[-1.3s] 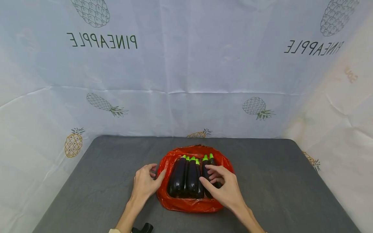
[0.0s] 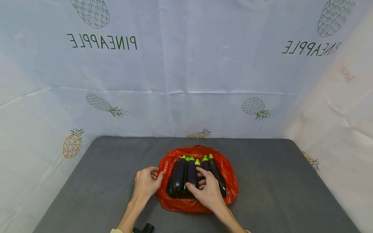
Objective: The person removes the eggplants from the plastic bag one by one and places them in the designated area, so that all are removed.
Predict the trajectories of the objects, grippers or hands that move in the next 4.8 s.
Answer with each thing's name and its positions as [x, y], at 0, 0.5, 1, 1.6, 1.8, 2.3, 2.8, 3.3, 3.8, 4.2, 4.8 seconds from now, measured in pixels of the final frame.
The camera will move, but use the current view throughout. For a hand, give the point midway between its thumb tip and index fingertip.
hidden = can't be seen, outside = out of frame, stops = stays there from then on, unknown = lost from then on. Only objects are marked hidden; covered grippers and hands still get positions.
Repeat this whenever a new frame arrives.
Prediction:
dark purple eggplant: [192, 175] [194, 172] [197, 171] [202, 167] [205, 165] [219, 157] [231, 153] [239, 156] [240, 160] [239, 162] [239, 164]
right hand: [191, 178] [193, 177] [197, 175] [203, 171] [207, 170] [222, 163] [234, 160] [243, 161] [243, 165] [242, 167] [241, 168]

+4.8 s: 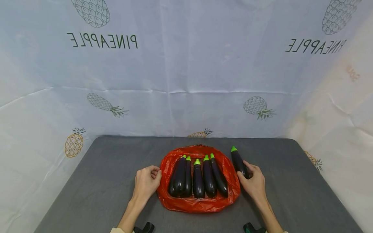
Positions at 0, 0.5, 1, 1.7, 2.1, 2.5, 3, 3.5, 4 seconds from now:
right hand: [243, 168] [243, 169] [244, 167] [234, 162] [221, 164] [211, 166] [196, 172] [188, 173] [182, 174]

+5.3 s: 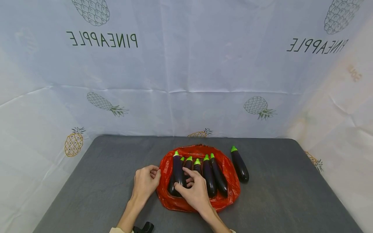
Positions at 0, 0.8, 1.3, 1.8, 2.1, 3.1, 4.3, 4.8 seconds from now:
dark purple eggplant: [179, 171] [182, 167] [194, 161] [201, 158] [208, 155] [225, 153] [250, 154] [252, 157]
right hand: [177, 177] [181, 174] [194, 167] [203, 164] [210, 162] [228, 159] [255, 159] [257, 163]

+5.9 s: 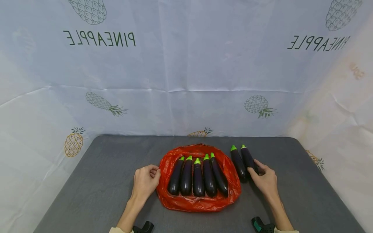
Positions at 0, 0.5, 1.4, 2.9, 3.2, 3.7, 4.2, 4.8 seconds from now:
right hand: [254, 166] [254, 165] [254, 161] [228, 164] [220, 170] [218, 176] [218, 178] [219, 180]

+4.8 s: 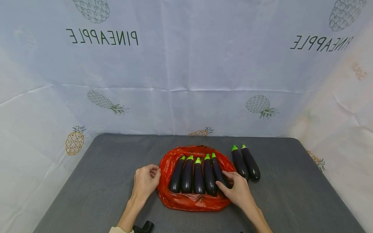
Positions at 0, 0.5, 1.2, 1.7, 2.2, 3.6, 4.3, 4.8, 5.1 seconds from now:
dark purple eggplant: [220, 173] [220, 174] [220, 173] [219, 171] [218, 170] [241, 155] [248, 153] [255, 153] [258, 153]
right hand: [220, 180] [220, 180] [220, 179] [220, 177] [220, 176] [245, 162] [252, 160] [259, 159] [263, 160]

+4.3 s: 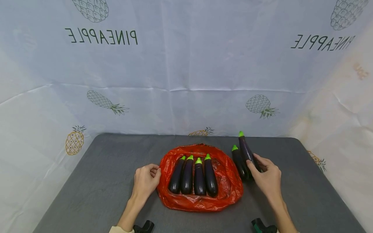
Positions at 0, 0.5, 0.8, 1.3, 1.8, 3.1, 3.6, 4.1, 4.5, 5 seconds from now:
dark purple eggplant: [248, 153] [255, 153] [258, 153] [262, 155] [262, 156] [262, 161] stops
right hand: [253, 160] [259, 159] [263, 160] [268, 161] [269, 162] [268, 165] [268, 166] [268, 165] [268, 165] [268, 162]

